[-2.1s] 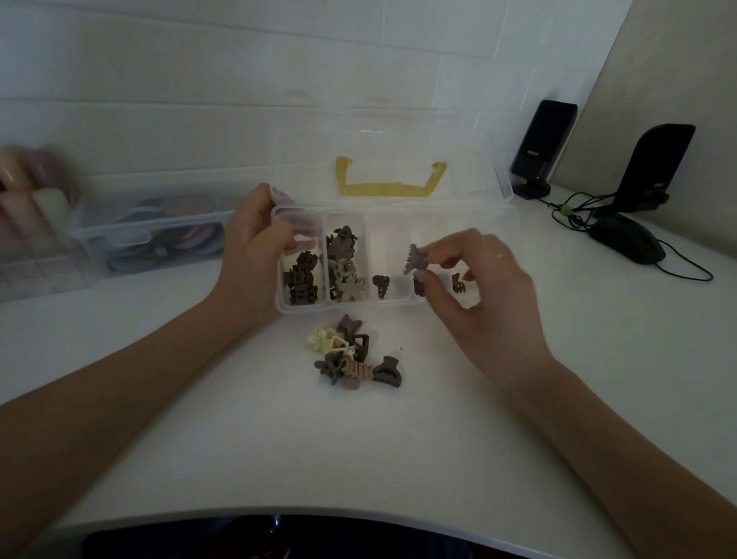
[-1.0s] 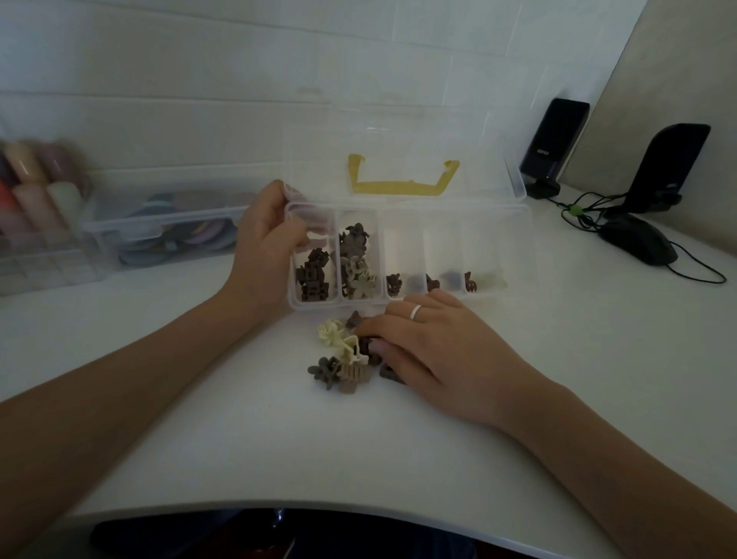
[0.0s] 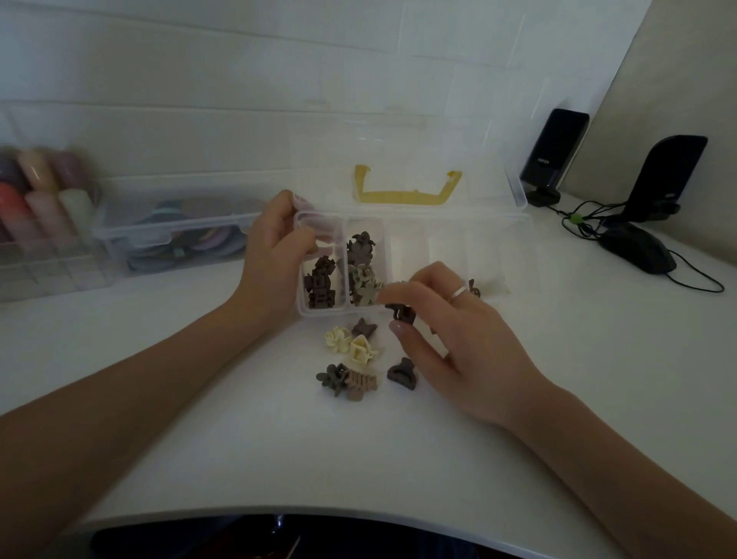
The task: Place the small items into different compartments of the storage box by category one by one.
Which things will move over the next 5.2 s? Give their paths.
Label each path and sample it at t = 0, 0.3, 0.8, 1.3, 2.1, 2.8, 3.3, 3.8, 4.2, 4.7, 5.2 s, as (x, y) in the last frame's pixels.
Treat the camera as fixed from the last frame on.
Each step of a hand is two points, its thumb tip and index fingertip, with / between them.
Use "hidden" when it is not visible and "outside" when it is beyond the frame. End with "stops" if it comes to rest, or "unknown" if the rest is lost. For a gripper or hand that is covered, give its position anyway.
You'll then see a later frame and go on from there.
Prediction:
dark brown square hair clip: (402, 312) (318, 267) (321, 269) (338, 266) (322, 275) (322, 275) hidden hidden hidden hidden hidden
cream square hair clip: (363, 349) (363, 349) (363, 349) (363, 349) (363, 349) (345, 296) (320, 258) stops
left hand: (314, 238)/(322, 222) (314, 236)/(318, 225) (321, 234)/(319, 232) (323, 230)/(319, 230) (321, 227)/(314, 233) (322, 230)/(322, 224) (316, 219)/(310, 232) (314, 217)/(318, 230) (315, 219)/(309, 232) (315, 220)/(317, 234) (313, 222)/(308, 231)
right hand: (397, 316)/(375, 289) (355, 289)/(321, 270) (360, 285)/(336, 242) (337, 276)/(345, 251) (377, 284)/(341, 279) (336, 301)/(352, 294) (334, 266)/(346, 280) (330, 277)/(334, 245) (341, 335)/(342, 334) (355, 334)/(347, 331) (339, 336)/(329, 318)

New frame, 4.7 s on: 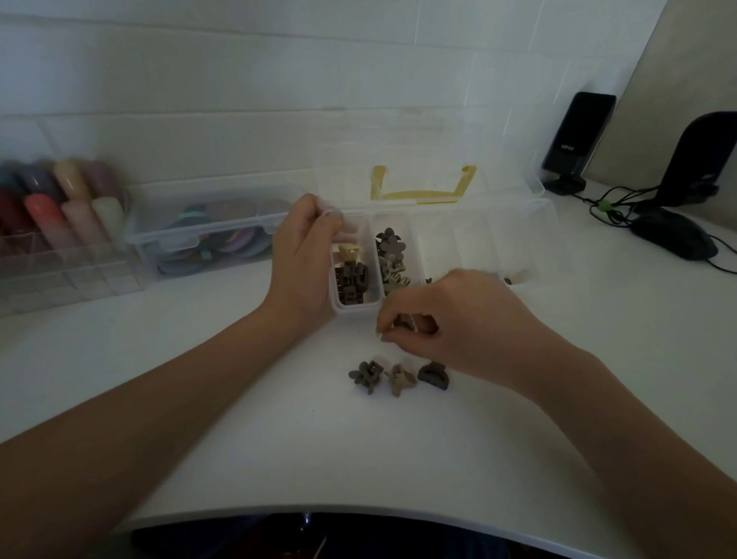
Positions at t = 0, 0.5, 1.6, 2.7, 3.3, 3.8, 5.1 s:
cream flower hair clip: (381, 333) (379, 331) (428, 230) (416, 221) (381, 231) stops
gray flower hair clip: (366, 376) (366, 376) (366, 376) (366, 376) (366, 376) (370, 361) (377, 251)
left hand: (340, 217)/(342, 231) (338, 220)/(334, 228) (339, 218)/(332, 229) (353, 216)/(359, 229) (343, 213)/(354, 229) (337, 212)/(351, 221) (343, 213)/(353, 230)
right hand: (385, 331)/(377, 328) (370, 333)/(359, 315) (430, 228)/(428, 219) (419, 226)/(425, 216) (409, 239)/(405, 256) (345, 388)/(366, 362) (413, 256)/(387, 230)

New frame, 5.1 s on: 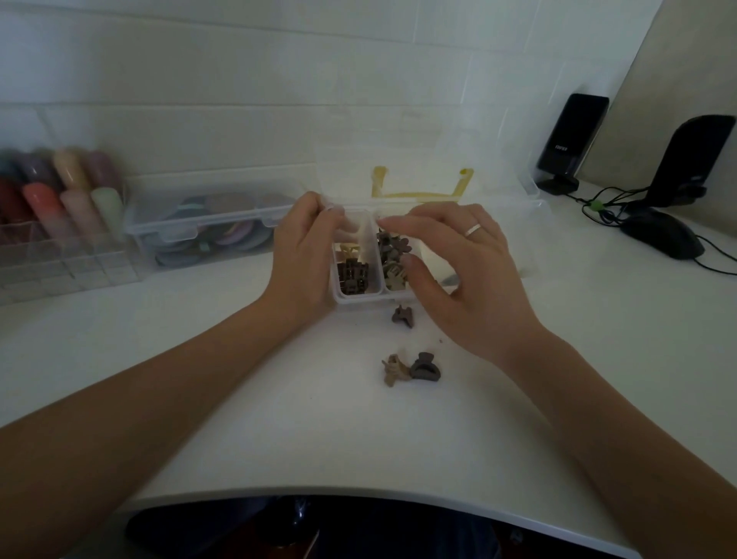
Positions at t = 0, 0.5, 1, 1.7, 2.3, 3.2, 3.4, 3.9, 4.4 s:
tan star hair clip: (395, 369) (395, 369) (425, 232) (452, 213) (410, 272) (408, 249) (407, 252) (409, 262) (409, 262)
right hand: (409, 249)/(384, 223) (357, 374)/(405, 337) (421, 220)/(429, 232) (457, 210)/(465, 204) (439, 254)/(420, 255) (457, 278)/(414, 261) (453, 270)/(409, 259) (418, 312)/(369, 298) (400, 301)/(391, 305)

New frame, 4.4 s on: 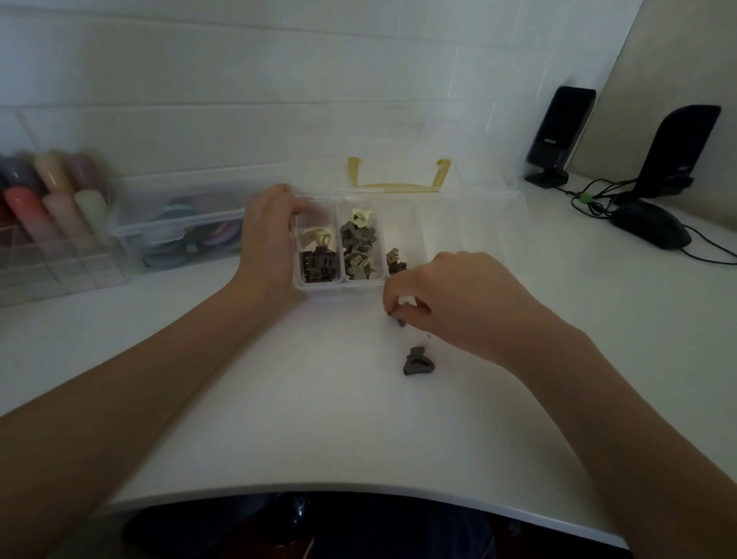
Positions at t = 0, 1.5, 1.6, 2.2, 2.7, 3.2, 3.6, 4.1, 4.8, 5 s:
clear compartment storage box with yellow handle: (410, 237) (414, 241) (413, 242) (408, 244) (394, 244) (375, 237) (356, 232) stops
brown star hair clip: (397, 316) (400, 272) (400, 272) hidden hidden hidden hidden hidden hidden hidden
dark gray semicircular hair clip: (418, 362) (409, 346) (406, 342) (376, 300) (448, 211) (432, 210) (474, 223) (468, 226) (460, 229) (454, 269)
left hand: (303, 198)/(289, 213) (305, 204)/(299, 215) (307, 205)/(300, 216) (296, 206)/(286, 208) (281, 199)/(264, 204) (261, 192)/(238, 194) (244, 194)/(234, 190) (240, 189)/(240, 190) (250, 195)/(235, 191) (247, 192)/(236, 188)
right hand: (386, 296)/(378, 301) (370, 357)/(381, 344) (371, 347)/(375, 340) (379, 302)/(356, 293) (439, 218)/(441, 206) (438, 211)/(436, 199) (479, 201)/(458, 210) (466, 269)/(448, 281) (454, 230)/(460, 216) (454, 232)/(461, 226)

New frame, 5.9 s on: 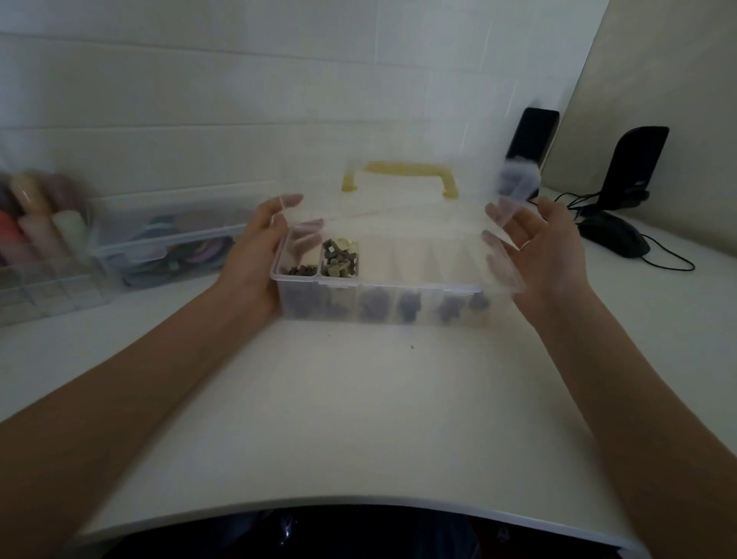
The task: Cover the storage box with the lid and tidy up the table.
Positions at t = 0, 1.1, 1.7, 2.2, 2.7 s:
clear compartment storage box with yellow handle: (395, 271) (387, 276) (384, 277) (384, 272) (400, 238)
left hand: (288, 217)/(304, 205) (312, 232)/(324, 216) (359, 292)/(361, 235) (357, 280)/(357, 235) (378, 238)/(372, 208)
right hand: (533, 202)/(500, 197) (485, 225)/(459, 214) (449, 265)/(449, 230) (446, 272)/(444, 230) (455, 232)/(448, 196)

